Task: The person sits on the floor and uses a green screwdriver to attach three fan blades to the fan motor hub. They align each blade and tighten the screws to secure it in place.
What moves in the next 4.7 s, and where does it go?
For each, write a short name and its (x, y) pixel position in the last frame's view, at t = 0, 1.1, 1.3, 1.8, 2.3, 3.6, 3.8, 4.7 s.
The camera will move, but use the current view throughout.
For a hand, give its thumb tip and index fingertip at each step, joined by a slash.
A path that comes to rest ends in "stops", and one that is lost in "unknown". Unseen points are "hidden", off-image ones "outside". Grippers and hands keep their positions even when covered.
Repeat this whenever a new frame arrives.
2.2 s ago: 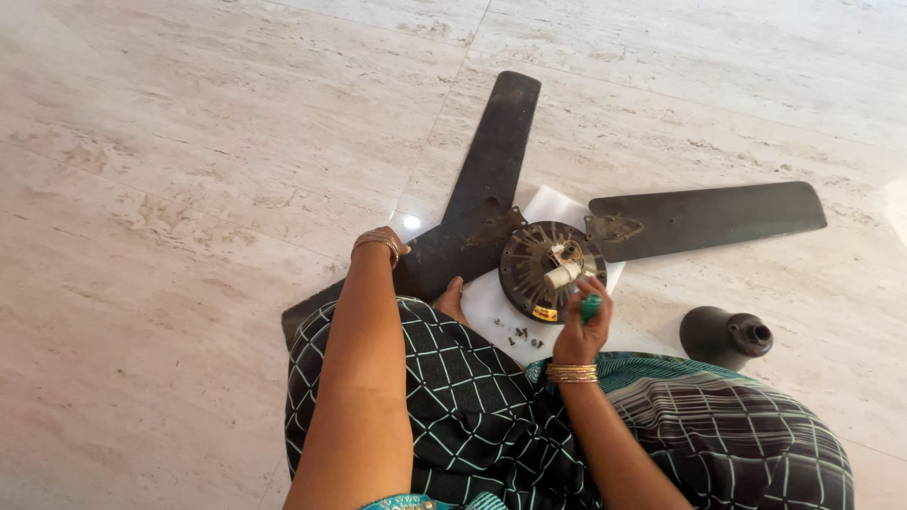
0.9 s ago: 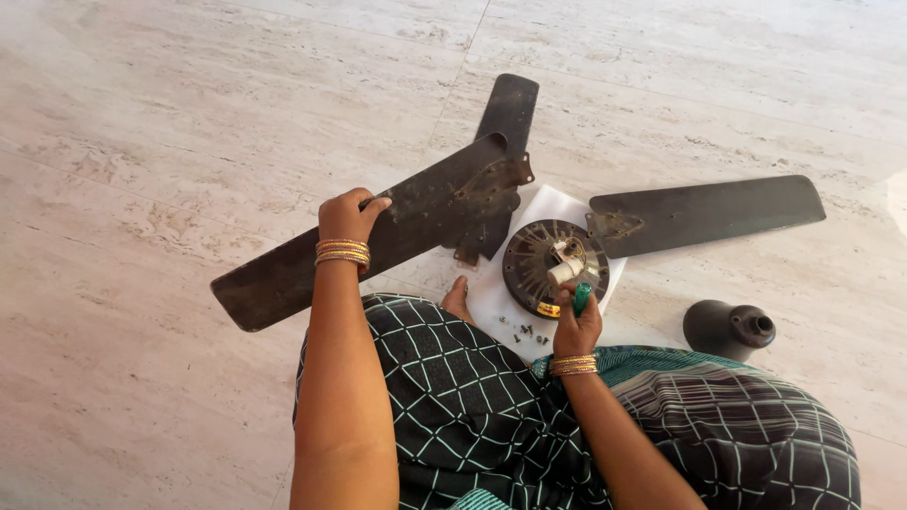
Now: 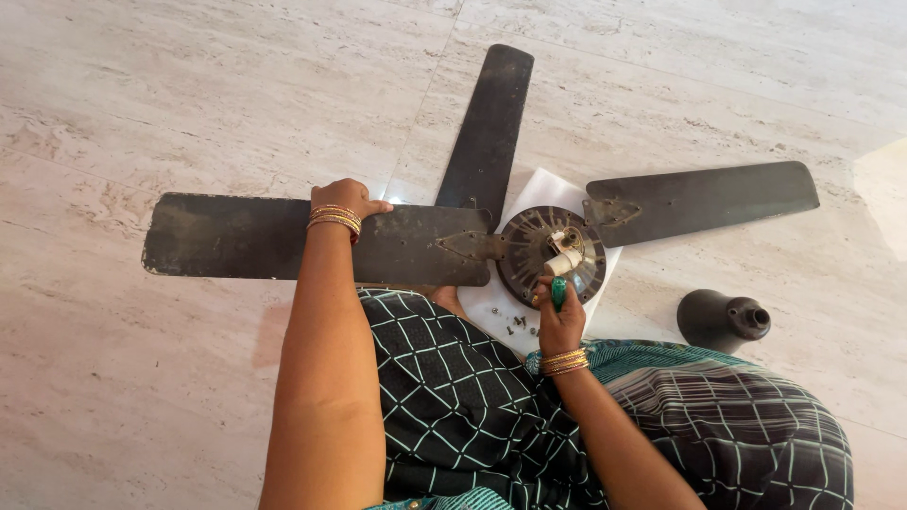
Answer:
dark fan blade with chipped edges: (323, 241) (328, 248) (346, 249) (353, 263) (349, 262) (321, 244) stops
green-handled screwdriver: (558, 292) (532, 300) (513, 306) (509, 300) (502, 309) (516, 246) stops
left hand: (395, 209)/(360, 217) (396, 210)/(370, 214) (403, 215)/(382, 213) (394, 230)/(377, 229) (396, 218)/(380, 226) (397, 213)/(371, 211) stops
right hand: (541, 287)/(542, 281) (525, 304)/(530, 294) (515, 311)/(510, 295) (518, 309)/(516, 298) (517, 311)/(506, 303) (521, 251)/(520, 245) stops

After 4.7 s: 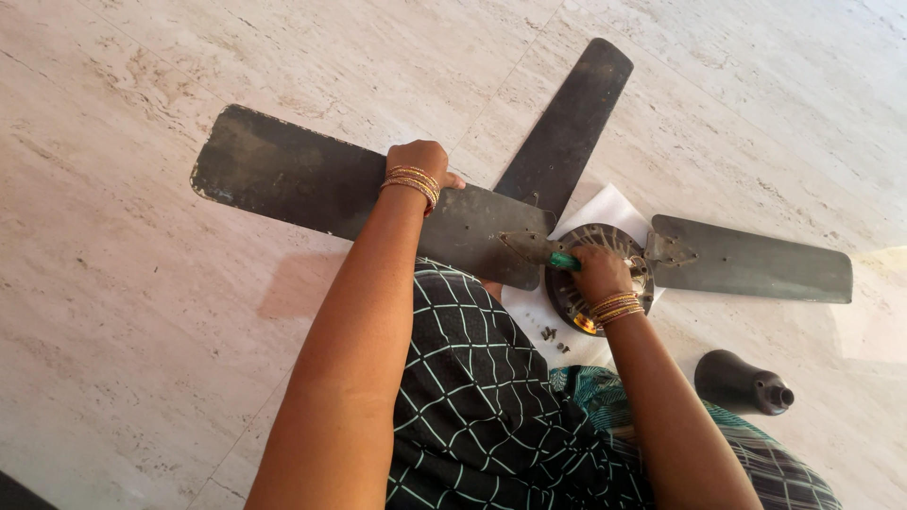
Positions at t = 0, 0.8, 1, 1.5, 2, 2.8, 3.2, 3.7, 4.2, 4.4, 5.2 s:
dark fan blade with chipped edges: (371, 194) (374, 208) (374, 206) (384, 215) (383, 216) (388, 221) (388, 222) (383, 226) (390, 224) (388, 226) (381, 224)
green-handled screwdriver: (565, 261) (557, 262) (555, 261) (559, 253) (561, 253) (559, 257) (563, 255) (629, 267) (609, 269) (602, 271) (590, 261)
left hand: (463, 186)/(433, 175) (459, 195)/(435, 187) (459, 198)/(439, 186) (531, 262)/(537, 255) (527, 272)/(530, 272) (531, 280)/(551, 267) (525, 276)/(552, 266) (517, 279)/(549, 270) (524, 278)/(550, 268) (525, 275)/(550, 269) (528, 282)/(547, 271)
right hand: (574, 266)/(569, 260) (563, 265)/(564, 264) (556, 266)/(562, 259) (553, 268)/(567, 257) (561, 263)/(565, 259) (558, 271)/(563, 259) (567, 263)/(566, 248) (599, 260)/(612, 254) (584, 267)/(589, 263) (579, 271)/(584, 264) (568, 270)/(580, 253)

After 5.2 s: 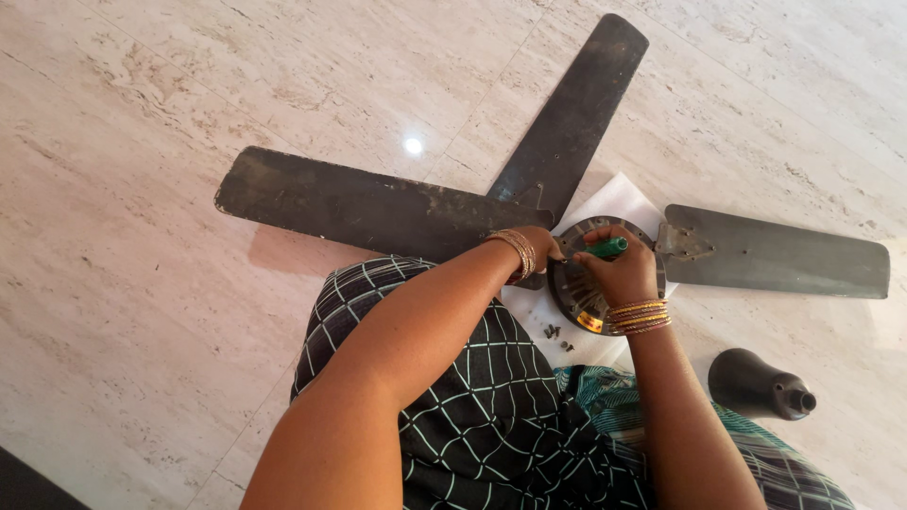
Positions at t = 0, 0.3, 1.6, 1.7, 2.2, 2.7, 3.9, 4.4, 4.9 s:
dark fan blade with chipped edges: (383, 214) (386, 216) (384, 218) (386, 214) (386, 214) (386, 214) (386, 214) (386, 214) (403, 222)
left hand: (540, 269)/(560, 257) (543, 272)/(561, 259) (577, 253)/(583, 242) (577, 255)/(580, 244) (576, 263)/(577, 252) (577, 269)/(576, 255) (588, 268)/(592, 258) (585, 258)/(599, 237) (492, 237)/(473, 202)
right hand: (577, 258)/(591, 241) (581, 263)/(587, 241) (579, 253)/(589, 234) (576, 253)/(593, 235) (586, 239)/(604, 217) (578, 242)/(600, 224) (588, 243)/(602, 230) (594, 237)/(604, 218) (594, 239)/(601, 221)

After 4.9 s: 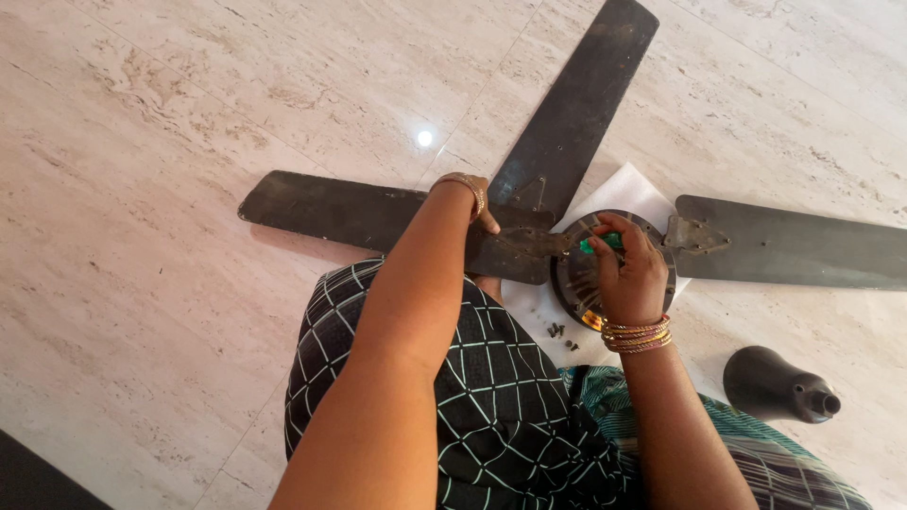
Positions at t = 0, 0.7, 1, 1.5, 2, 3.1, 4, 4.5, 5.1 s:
dark fan blade with chipped edges: (397, 222) (384, 212) (379, 209) (376, 208) (376, 209) (372, 221) stops
left hand: (494, 233)/(475, 196) (495, 217)/(468, 198) (500, 214)/(475, 194) (498, 213)/(479, 197) (496, 217)/(473, 201) (491, 219)/(465, 213) (490, 220)/(465, 209) (491, 222)/(468, 208) (550, 231)/(549, 218)

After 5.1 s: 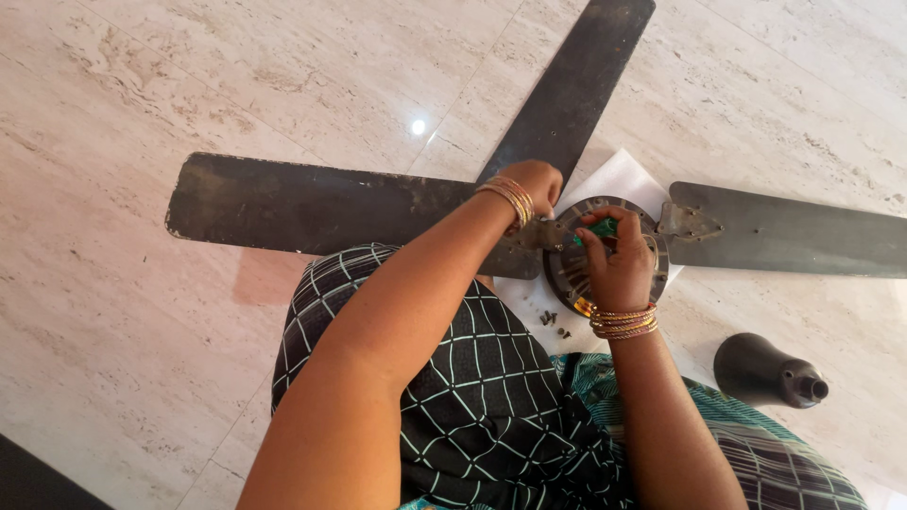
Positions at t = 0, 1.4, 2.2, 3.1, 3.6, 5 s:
left hand: (546, 219)/(546, 206) (551, 247)/(558, 245) stops
right hand: (581, 229)/(599, 216) (580, 234)/(598, 222) (580, 239)/(590, 203) (576, 238)/(582, 210) (587, 235)/(584, 202) (578, 225)/(593, 210)

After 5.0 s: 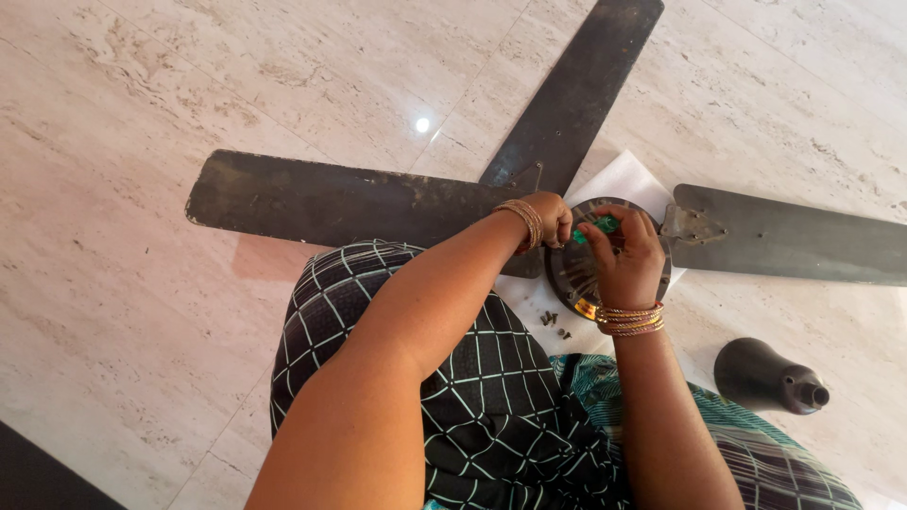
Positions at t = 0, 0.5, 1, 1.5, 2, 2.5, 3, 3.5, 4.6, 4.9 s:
left hand: (556, 247)/(563, 242) (556, 248)/(563, 241) (553, 249)/(560, 242) (558, 255)/(561, 243) (592, 254)/(589, 228) (588, 253)/(597, 237) (586, 257)/(593, 242) (580, 260)/(584, 255) stops
right hand: (583, 222)/(599, 208) (581, 232)/(594, 214) (586, 240)/(576, 205) (582, 227)/(599, 219) (584, 221)/(603, 218) (596, 234)/(604, 215) (595, 240)/(601, 217) (585, 238)/(596, 218) (588, 242)/(607, 216) (583, 239)/(603, 224)

